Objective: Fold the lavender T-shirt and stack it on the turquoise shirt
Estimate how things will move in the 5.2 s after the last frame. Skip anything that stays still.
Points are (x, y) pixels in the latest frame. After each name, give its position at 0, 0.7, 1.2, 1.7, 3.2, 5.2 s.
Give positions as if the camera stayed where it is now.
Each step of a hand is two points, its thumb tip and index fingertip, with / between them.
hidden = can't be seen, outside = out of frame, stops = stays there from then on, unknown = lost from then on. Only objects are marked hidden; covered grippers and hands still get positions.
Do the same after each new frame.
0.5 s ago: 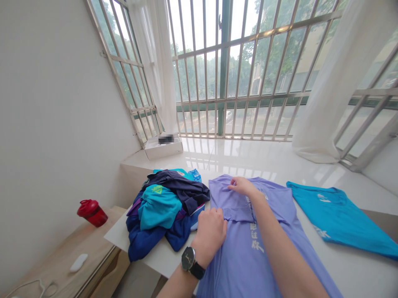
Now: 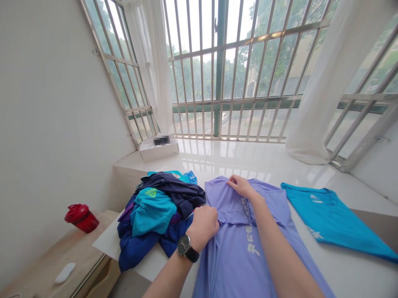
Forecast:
lavender T-shirt: (248, 240) (248, 241) (248, 238) (246, 237) (244, 245) (249, 257)
left hand: (214, 218)/(212, 219) (216, 198)/(214, 200) (209, 187)/(209, 187) (208, 181)/(208, 181) (232, 185)/(235, 181) outside
right hand: (228, 182)/(229, 184) (231, 185)/(233, 183) (240, 193)/(240, 188) (238, 192)/(239, 188) (247, 196)/(247, 191) outside

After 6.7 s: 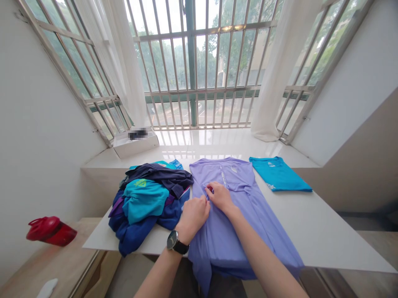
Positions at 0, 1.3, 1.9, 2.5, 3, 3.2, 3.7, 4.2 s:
lavender T-shirt: (235, 207) (229, 206) (227, 203) (229, 206) (230, 210) (230, 211) (229, 207) (229, 206)
left hand: (207, 202)/(204, 206) (203, 185)/(208, 181) (203, 187)/(208, 185) (205, 184)/(206, 185) stops
right hand: (206, 189)/(206, 189) (208, 186)/(208, 183) (208, 186)/(210, 183) (203, 192)/(209, 191) (200, 227)/(206, 220) (202, 231)/(207, 215) (199, 204)/(204, 203) (203, 203)/(209, 205)

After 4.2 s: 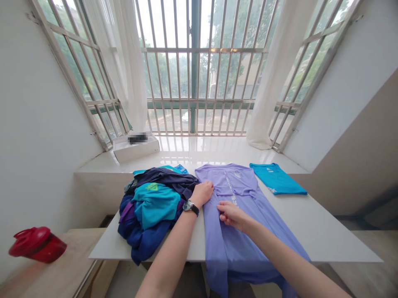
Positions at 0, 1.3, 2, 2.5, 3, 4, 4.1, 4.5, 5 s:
left hand: (213, 188)/(212, 188) (213, 188)/(212, 188) (213, 188)/(212, 188) (213, 188)/(214, 187) (225, 190)/(221, 180) outside outside outside/(297, 281) (298, 294)/(298, 294)
right hand: (214, 207)/(220, 208) outside (215, 278)/(213, 279) unknown

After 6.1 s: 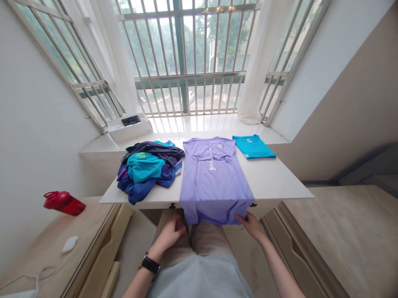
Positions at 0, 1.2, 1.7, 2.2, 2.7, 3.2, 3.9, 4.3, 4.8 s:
lavender T-shirt: (213, 174) (215, 192) (216, 174) (217, 171) (215, 171) (216, 171) (213, 165) stops
left hand: (185, 226)/(183, 218) (184, 259)/(183, 261) (186, 177)/(187, 171) (193, 177)/(195, 163) (189, 165)/(193, 161) (187, 166)/(194, 159) (189, 164)/(191, 162) (188, 157)/(191, 159) (195, 161)/(192, 158)

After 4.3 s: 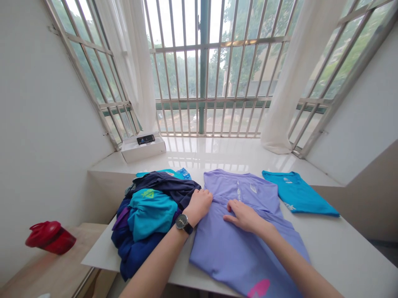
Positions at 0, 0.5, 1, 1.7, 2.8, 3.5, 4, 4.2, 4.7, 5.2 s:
lavender T-shirt: (241, 215) (240, 215) (239, 210) (239, 208) (241, 204) (242, 206) (243, 210) (242, 208) (241, 213) (241, 209)
left hand: (207, 199)/(211, 201) (217, 207)/(212, 200) (214, 201)/(213, 189) (213, 202)/(211, 201) (213, 196)/(214, 196) (214, 197)/(215, 197) (212, 198)/(213, 200) (213, 198)/(216, 198) (275, 212)/(271, 205) (280, 214)/(273, 208)
right hand: (225, 217)/(228, 214) (242, 209)/(246, 197) (240, 199)/(241, 188) (240, 201)/(243, 190) (265, 199)/(266, 201) (278, 198)/(279, 202) (283, 217)/(287, 218) (282, 212)/(286, 214) (278, 207)/(281, 209) (275, 203)/(280, 208)

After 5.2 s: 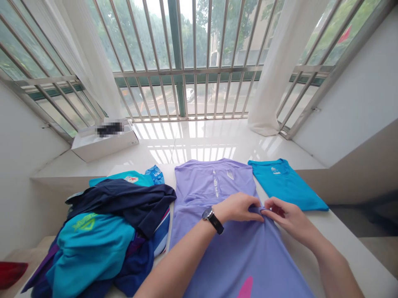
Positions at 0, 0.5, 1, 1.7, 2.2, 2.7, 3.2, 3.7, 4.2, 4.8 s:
left hand: (266, 222)/(258, 213) (268, 224)/(255, 219) (265, 216)/(252, 216) (268, 212)/(261, 214) (264, 210)/(262, 203) (244, 208)/(243, 196) (182, 219)/(184, 213) (183, 214)/(184, 213) (183, 213)/(184, 209) (182, 210)/(184, 208)
right hand: (261, 210)/(267, 213) (260, 207)/(263, 208) (262, 206)/(262, 200) (262, 207)/(260, 205) (263, 210)/(254, 205) (259, 210)/(254, 205) (255, 212)/(252, 205) (255, 209)/(254, 205) stops

